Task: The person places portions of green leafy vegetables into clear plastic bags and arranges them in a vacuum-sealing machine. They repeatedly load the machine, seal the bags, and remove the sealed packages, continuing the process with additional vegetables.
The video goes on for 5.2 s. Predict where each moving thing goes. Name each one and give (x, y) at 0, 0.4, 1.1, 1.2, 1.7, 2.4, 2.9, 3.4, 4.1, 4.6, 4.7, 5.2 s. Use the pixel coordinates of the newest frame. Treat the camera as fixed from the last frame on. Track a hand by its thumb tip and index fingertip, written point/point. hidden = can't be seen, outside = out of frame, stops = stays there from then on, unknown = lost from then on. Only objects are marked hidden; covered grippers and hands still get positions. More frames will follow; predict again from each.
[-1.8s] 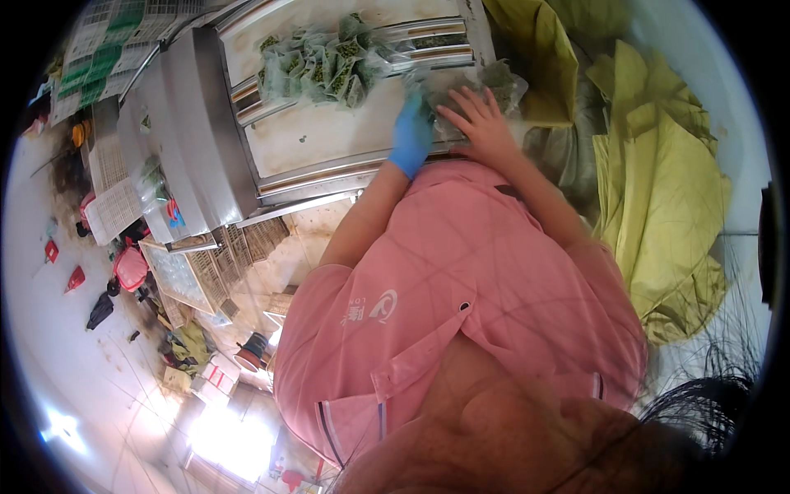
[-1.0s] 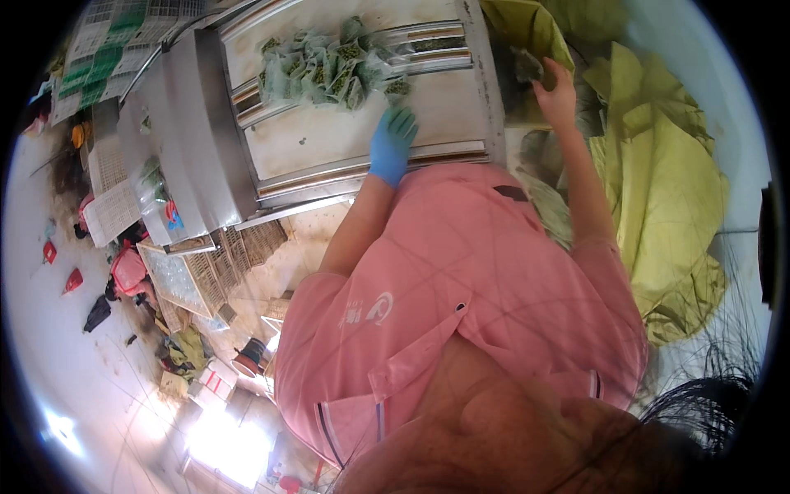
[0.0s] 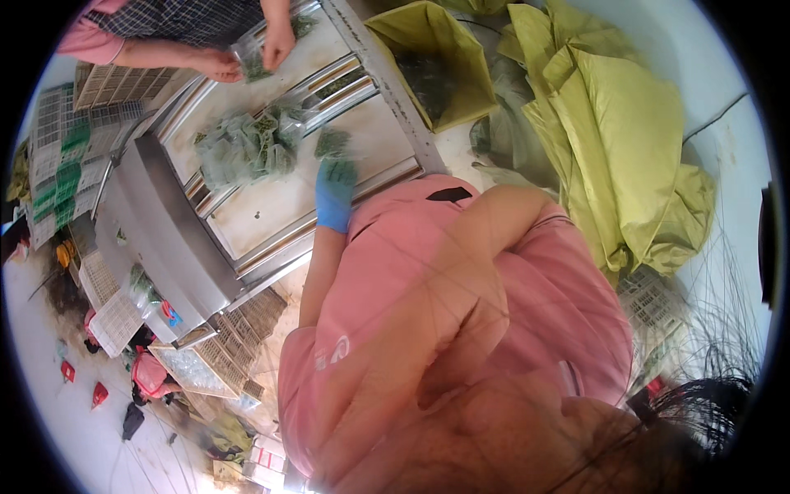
clear bag of greens: (333, 143) (333, 143) (334, 144) (334, 143) (334, 143) (332, 144) (377, 149) stops
clear bag of greens: hidden hidden hidden hidden hidden hidden hidden hidden hidden (283, 158) (304, 167) (329, 165)
left hand: (324, 165)/(333, 160) (323, 167)/(332, 159) (324, 165)/(334, 159) (324, 165)/(333, 159) (324, 164)/(333, 160) (350, 174)/(346, 168) (369, 172)/(363, 162) (376, 176)/(367, 164) (372, 176)/(362, 163) (291, 174)/(299, 165) (307, 185)/(310, 176) (325, 183)/(316, 169)
right hand: (430, 416)/(361, 446) (434, 413)/(356, 446) (448, 396)/(361, 429) (450, 400)/(360, 433) (459, 406)/(381, 434) (371, 131)/(371, 131) (407, 156)/(414, 157) (417, 166)/(425, 175) (419, 170)/(425, 168) (381, 178)/(381, 168) (366, 168)/(364, 167) (356, 167)/(365, 168)

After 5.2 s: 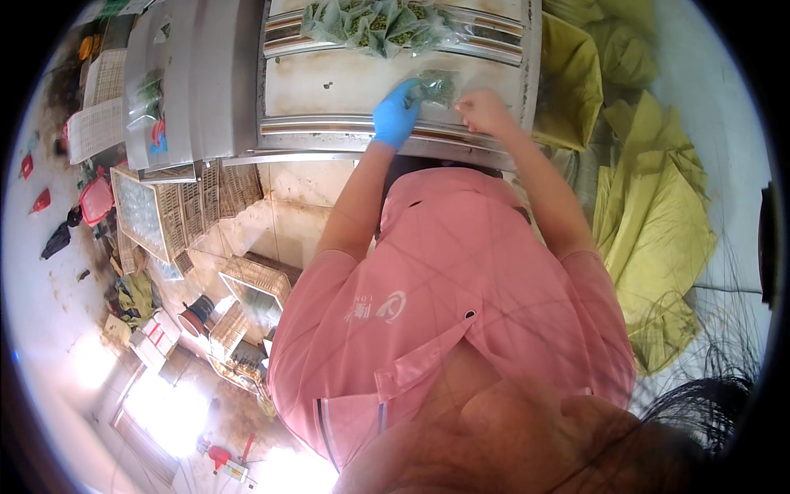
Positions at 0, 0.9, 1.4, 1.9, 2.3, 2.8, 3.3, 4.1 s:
clear bag of greens: hidden (406, 69) (401, 88) (394, 82) (395, 102) (388, 107) (386, 102) (383, 95)
clear bag of greens: hidden hidden hidden hidden (383, 41) (383, 40) (363, 85) (351, 95)
left hand: (416, 102)/(416, 85) (389, 65)/(399, 64) (390, 105)/(390, 98) (378, 97)/(376, 85) (380, 113)/(381, 106) (377, 116)/(377, 110) (338, 91)/(347, 85) (336, 102)/(338, 96)
right hand: (456, 108)/(461, 115) (460, 149)/(460, 145) (426, 89)/(422, 95) (417, 105)/(426, 99) (415, 138)/(418, 133) (388, 57)/(380, 63) (378, 95)/(378, 103) (367, 125)/(372, 122)

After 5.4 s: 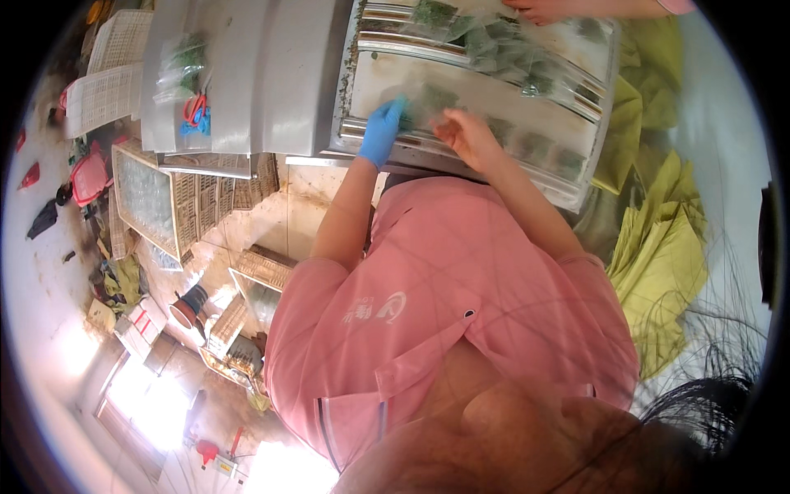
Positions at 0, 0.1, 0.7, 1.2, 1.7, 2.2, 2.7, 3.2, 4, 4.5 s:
clear bag of greens: (430, 104) (425, 112) (411, 99) (401, 108) (405, 106) (411, 107) (417, 109) stops
clear bag of greens: hidden hidden hidden hidden (480, 75) (389, 91) (379, 90) (379, 94) (379, 107) (371, 103)
left hand: (404, 102)/(410, 106) (399, 99)/(411, 103) (395, 101)/(391, 89) (387, 120)/(382, 104) (402, 107)/(394, 97) (374, 106)/(373, 91) (360, 96)/(361, 84) (349, 107)/(349, 95) (351, 107)/(354, 102) (381, 149)/(385, 138)
right hand: (447, 109)/(448, 115) (443, 120)/(443, 127) (431, 129)/(439, 126) (426, 143)/(431, 144) (482, 99)/(477, 99) (420, 119)/(420, 123) (406, 125)/(408, 117) (410, 138)/(401, 127) (403, 118)/(389, 97) (403, 119)/(380, 105)

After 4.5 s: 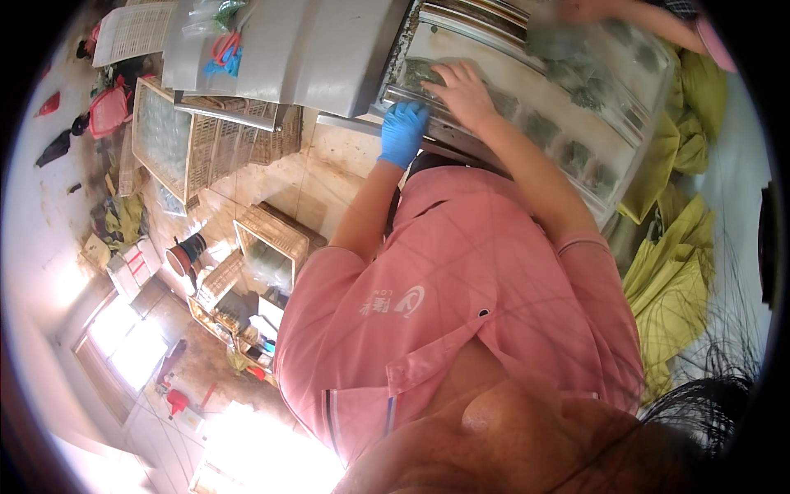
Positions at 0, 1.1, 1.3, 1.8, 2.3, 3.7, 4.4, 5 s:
clear bag of greens: hidden (563, 68) (569, 72) (494, 76) (444, 63) (442, 45) (441, 46) (436, 42)
left hand: (418, 120)/(423, 111) (468, 103)/(469, 93) (507, 92)/(511, 82) (476, 58)/(474, 57) (428, 47)/(427, 41) (442, 33)/(432, 20) (460, 62)/(442, 29) (320, 8)/(278, 2)
right hand: (444, 97)/(425, 79) (544, 81)/(547, 83) (564, 93)/(566, 90) (524, 73)/(521, 78) (506, 58)/(506, 55) (508, 60)/(506, 56) (479, 39)/(471, 26) (456, 32)/(452, 18)

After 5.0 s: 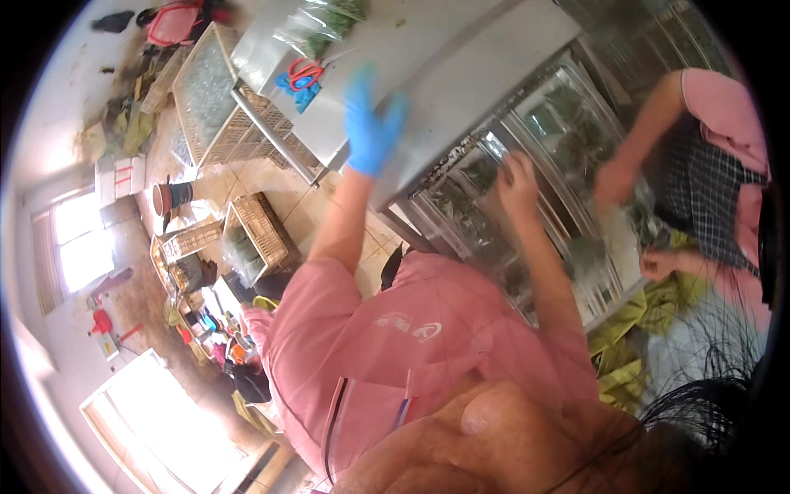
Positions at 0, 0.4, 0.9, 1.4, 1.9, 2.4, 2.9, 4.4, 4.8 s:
bunch of clear bags of greens: (327, 21) (330, 26) (368, 36) (560, 261) (566, 256) stops
clear bag of greens: hidden hidden hidden (584, 278) (589, 294) (559, 344) (514, 248) (503, 187) (507, 202)
left hand: (403, 100)/(371, 71) (324, 13)/(294, 8) (334, 39)/(328, 27) (546, 263)/(553, 260) (543, 266)/(564, 252) (553, 328)/(564, 321) (509, 223)/(505, 216) (515, 162)/(508, 147) (545, 290)/(550, 278)
right hand: (503, 169)/(507, 156) (519, 236)/(520, 231) (519, 254)/(521, 249) (532, 300)/(535, 295) (592, 300)/(592, 299) (568, 347)/(574, 344) (534, 267)/(541, 258) (554, 301)/(557, 296) (564, 318)/(566, 312)

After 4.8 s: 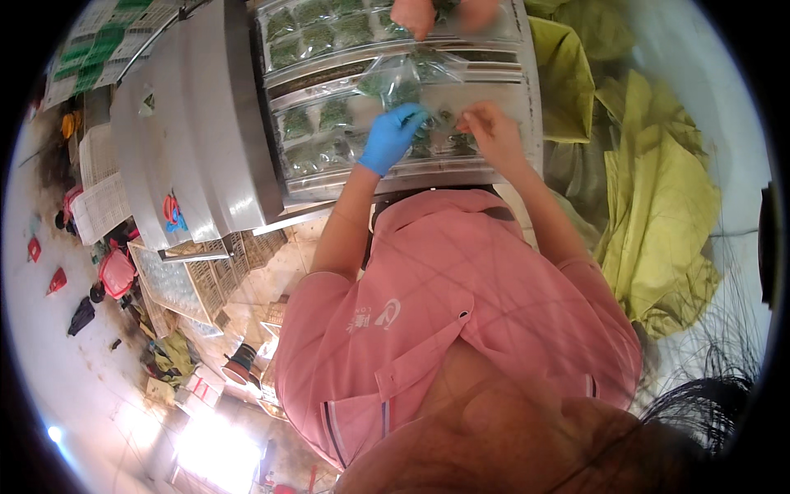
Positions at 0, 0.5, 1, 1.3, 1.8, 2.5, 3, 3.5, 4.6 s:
clear bag of greens: (442, 120) (490, 110) (500, 96) (498, 100) (498, 100) (498, 100) (498, 100) hidden hidden
clear bag of greens: hidden (430, 65) (430, 65) (430, 65) (434, 76) (456, 114) (447, 100) (453, 101) hidden
clear bag of greens: hidden hidden hidden hidden hidden hidden hidden (404, 92) (423, 107)
left hand: (424, 120)/(421, 109) (478, 102)/(472, 97) (480, 84)/(470, 79) (483, 109)/(473, 100) (435, 91)/(432, 88) (435, 105)/(423, 101) (424, 86)/(416, 86) (398, 101)/(387, 99) (404, 89)/(394, 89)
right hand: (470, 116)/(469, 110) (511, 104)/(508, 96) (516, 75)/(517, 66) (521, 70)/(522, 67) (489, 77)/(481, 58) (476, 102)/(473, 96) (491, 83)/(490, 74) (445, 69)/(442, 57) (445, 90)/(449, 85)

